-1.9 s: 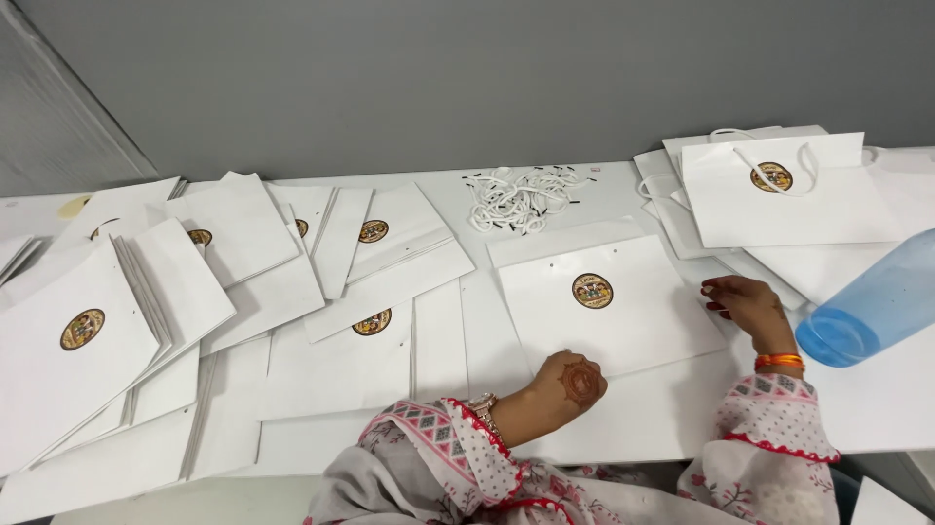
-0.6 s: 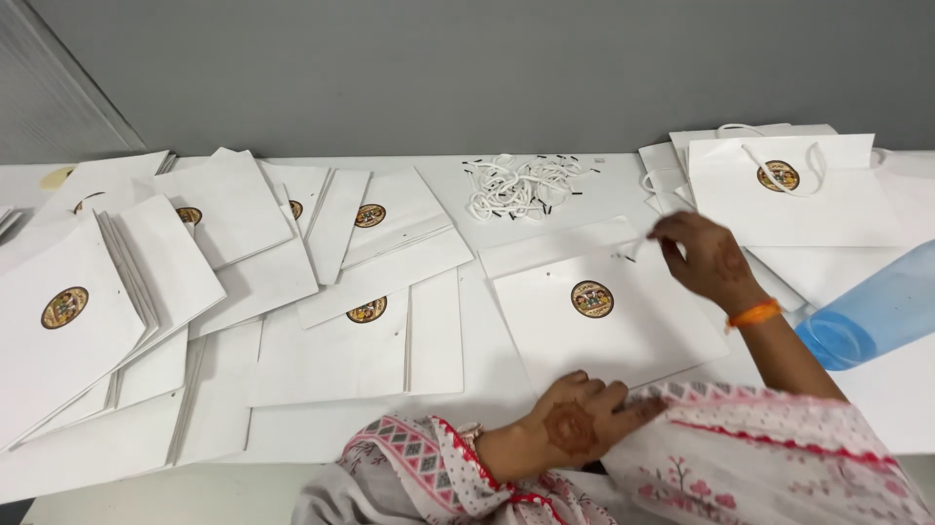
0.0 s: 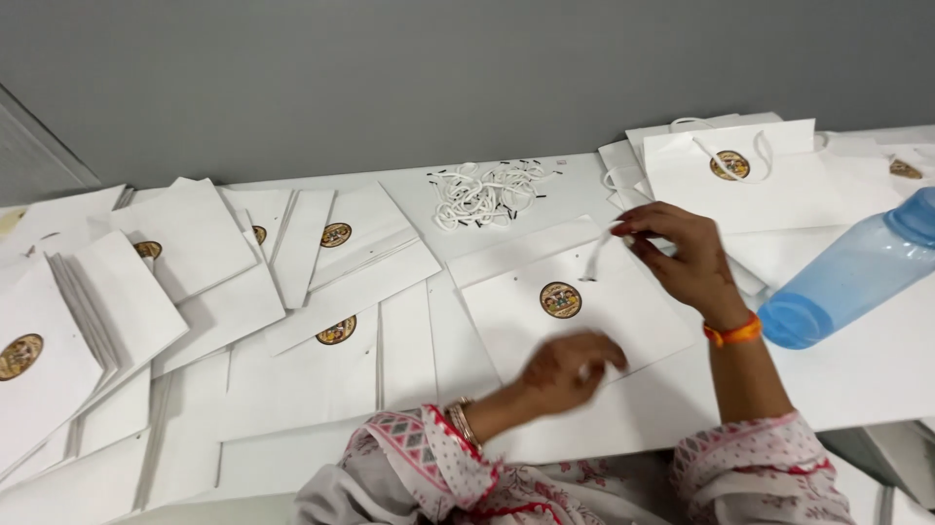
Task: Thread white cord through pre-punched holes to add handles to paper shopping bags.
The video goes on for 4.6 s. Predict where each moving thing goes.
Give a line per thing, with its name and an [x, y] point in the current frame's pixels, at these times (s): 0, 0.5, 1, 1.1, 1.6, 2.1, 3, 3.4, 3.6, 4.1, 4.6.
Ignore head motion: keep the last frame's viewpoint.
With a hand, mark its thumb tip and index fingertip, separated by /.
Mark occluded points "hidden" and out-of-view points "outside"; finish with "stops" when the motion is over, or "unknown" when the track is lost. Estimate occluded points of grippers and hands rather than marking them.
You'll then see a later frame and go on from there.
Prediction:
white paper bag with round logo: [573, 309] [587, 302] [586, 301] [586, 301] [586, 301] [586, 301] [590, 303] [592, 302] [597, 305] [595, 304] [605, 317]
white cord with black tips: [600, 248] [539, 270] [546, 264] [549, 263] [548, 263] [540, 255] [603, 239] [574, 288] [587, 273] [566, 268] [565, 259]
left hand: [601, 371]/[619, 369] [541, 286]/[543, 283] [586, 359]/[598, 340] [620, 458]/[640, 448] outside/[616, 517] [596, 350]/[614, 338] [532, 278]/[541, 268] [534, 285]/[539, 274] [530, 286]/[532, 270] [528, 286]/[515, 249] [534, 293]/[530, 277]
right hand: [627, 240]/[623, 229] [553, 263]/[543, 253] [568, 257]/[561, 246] [573, 253]/[567, 244] [567, 255]/[561, 245] [567, 245]/[558, 236] [641, 218]/[634, 215] [590, 238]/[582, 225] [532, 273]/[520, 260] [547, 268]/[544, 260] [554, 261]/[545, 255]

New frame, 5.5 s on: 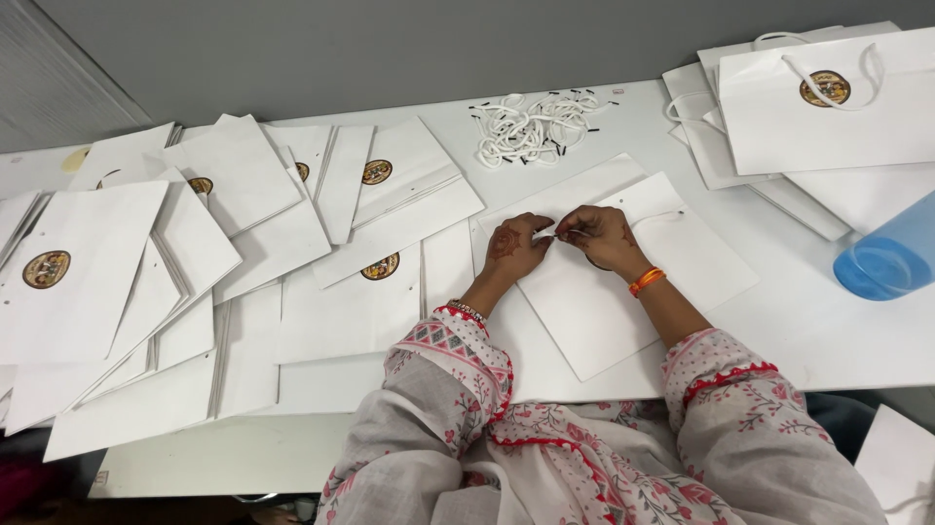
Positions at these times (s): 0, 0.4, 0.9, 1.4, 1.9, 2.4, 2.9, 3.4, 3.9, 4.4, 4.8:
white paper bag with round logo: [625, 270] [625, 268] [623, 269] [623, 269] [631, 277] [620, 275] [616, 272] [620, 278] [611, 275] [591, 266] [581, 270]
white cord with black tips: [602, 238] [601, 236] [582, 233] [585, 222] [587, 231] [595, 259] [594, 260] [600, 272] [593, 269] [581, 231] [585, 207]
left hand: [550, 239]/[550, 222] [549, 241]/[550, 222] [552, 237]/[550, 224] [555, 230]/[549, 224] [565, 238]/[556, 231] [562, 236]/[563, 226] [559, 235]/[559, 227] [560, 238]/[559, 230] [550, 232]/[552, 223] [525, 225]/[535, 205] [546, 217]/[537, 224]
right hand: [566, 236]/[560, 231] [566, 232]/[564, 226] [565, 237]/[559, 223] [580, 224]/[565, 213] [582, 219]/[567, 213] [570, 216]/[557, 211] [569, 219]/[548, 209] [569, 221]/[553, 212] [565, 219]/[548, 208] [562, 239]/[565, 230] [581, 206]/[578, 200]

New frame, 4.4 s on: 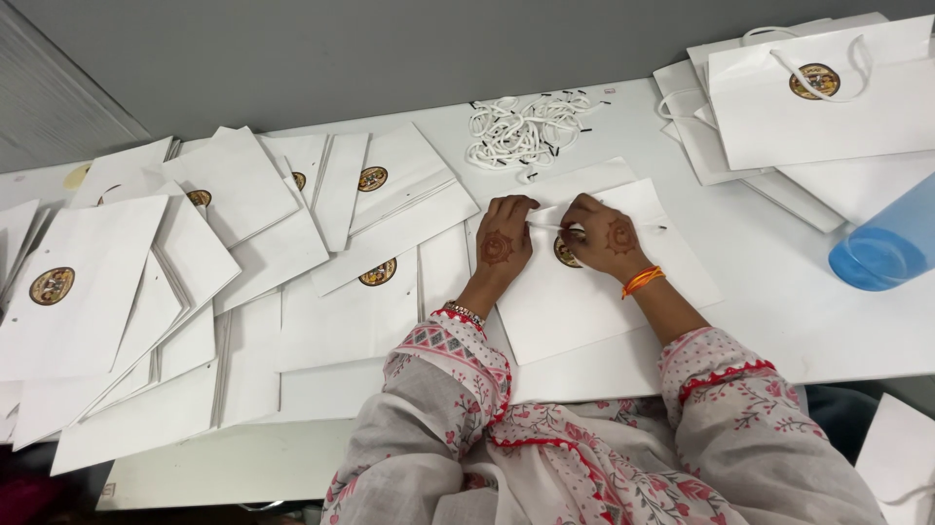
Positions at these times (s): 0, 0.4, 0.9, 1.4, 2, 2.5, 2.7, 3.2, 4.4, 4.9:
white paper bag with round logo: [592, 265] [582, 270] [568, 290] [575, 291] stops
white cord with black tips: [581, 230] [585, 207] [574, 190] [612, 207] [611, 284] [609, 291] stops
left hand: [525, 225]/[535, 205] [547, 217]/[538, 224] [489, 190]/[494, 214] [571, 269]/[565, 260] [573, 261]/[573, 217] [569, 260]/[578, 220] [570, 260]/[579, 222] [568, 258]/[580, 220] stops
right hand: [563, 239]/[566, 230] [581, 206]/[578, 200] [640, 172]/[640, 169] [657, 166]/[652, 148] [607, 231]/[608, 229] [614, 231]/[610, 232] [611, 232]/[613, 227] [608, 236]/[616, 230] [612, 239]/[610, 235] [606, 235]/[612, 229]

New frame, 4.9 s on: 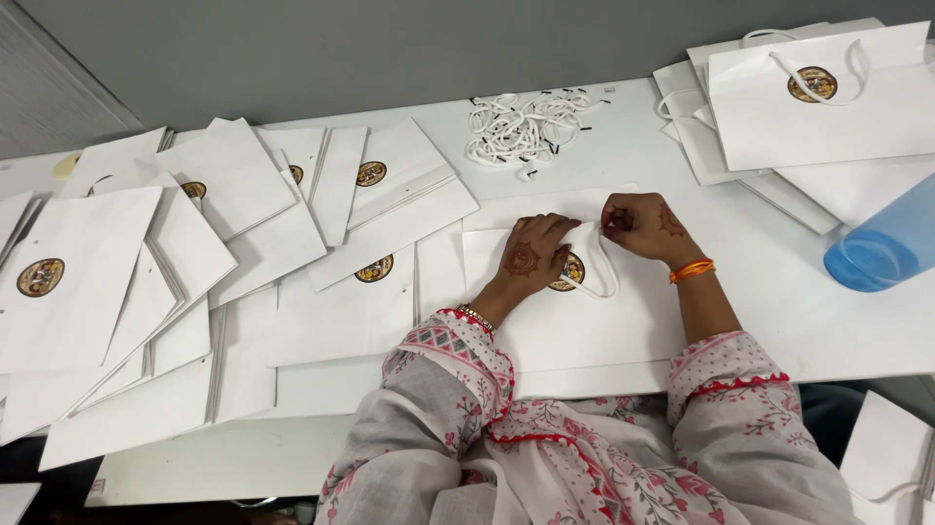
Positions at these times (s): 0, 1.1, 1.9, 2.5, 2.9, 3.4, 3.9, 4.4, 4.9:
white paper bag with round logo: [576, 284] [579, 289] [577, 291] [579, 289] [579, 289] [577, 290] [573, 292] [512, 142] [515, 121]
white cord with black tips: [605, 295] [606, 300] [607, 299] [608, 295] [608, 294] [611, 294] [605, 288] [522, 194] [514, 276]
left hand: [565, 249]/[578, 222] [566, 252]/[583, 234] [565, 256]/[578, 243] [564, 258]/[578, 242] [564, 257]/[578, 241] [562, 248]/[574, 235] [563, 248]/[552, 225] [467, 176]/[458, 183] [513, 200]/[498, 182]
right hand: [604, 232]/[610, 226] [610, 233]/[599, 222] [609, 231]/[599, 222] [603, 223]/[620, 221] [598, 242]/[620, 232] [604, 246]/[617, 242] [607, 236]/[618, 230] [706, 155]/[681, 159] [649, 211]/[621, 161]

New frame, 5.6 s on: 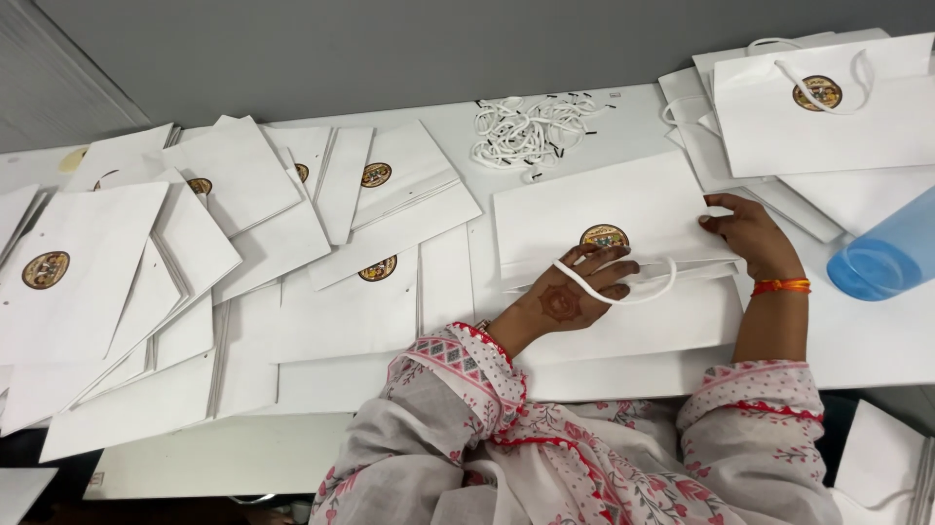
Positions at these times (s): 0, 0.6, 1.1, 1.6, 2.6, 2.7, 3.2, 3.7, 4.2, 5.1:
white paper bag with round logo: [606, 241] [584, 263] [583, 251] [591, 267] [601, 272] stops
white cord with black tips: [628, 300] [607, 251] [568, 235] [546, 254] hidden hidden hidden hidden hidden hidden
white cord with black tips: hidden hidden [533, 158] [848, 116] [574, 261] [572, 267] stops
left hand: [610, 297]/[624, 290] [555, 289]/[563, 255] [533, 264]/[554, 226] [536, 263]/[558, 254] [553, 259]/[555, 256] [554, 260]/[554, 257] [553, 257]/[554, 257] [553, 253]/[552, 259] [555, 247]/[548, 257] [556, 247]/[544, 263]
right hand: [704, 224]/[702, 206] [637, 206]/[630, 197] [526, 164]/[523, 152] [830, 125]/[841, 98] [562, 269]/[583, 262] [562, 274]/[577, 269] [570, 269]/[569, 262] [566, 272]/[562, 266] stops

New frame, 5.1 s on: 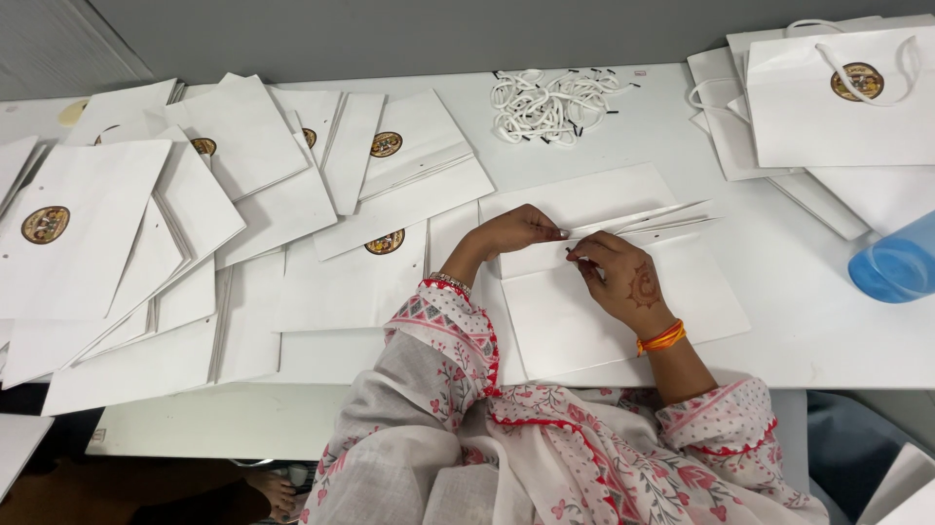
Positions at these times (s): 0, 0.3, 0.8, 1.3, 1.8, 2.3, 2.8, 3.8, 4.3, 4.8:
white cord with black tips: [584, 260] [585, 261] [587, 253] [588, 258] [585, 260] [588, 261] [588, 262] [587, 259] [594, 263] [637, 272]
left hand: [568, 236]/[555, 251] [568, 236]/[557, 251] [568, 237]/[552, 253] [561, 240]/[563, 244] [561, 240]/[563, 244] [561, 239]/[564, 243] [556, 253]/[565, 250] [554, 234]/[552, 246] [565, 254]/[553, 253] [551, 244]/[553, 236]
right hand: [584, 262]/[573, 255] [584, 261]/[572, 253] [586, 257]/[583, 244] [581, 259]/[580, 251] [575, 266]/[574, 249] [578, 262]/[580, 258] [578, 261]/[581, 258] [579, 261]/[581, 253] [583, 263]/[581, 256] [654, 283]/[661, 277]

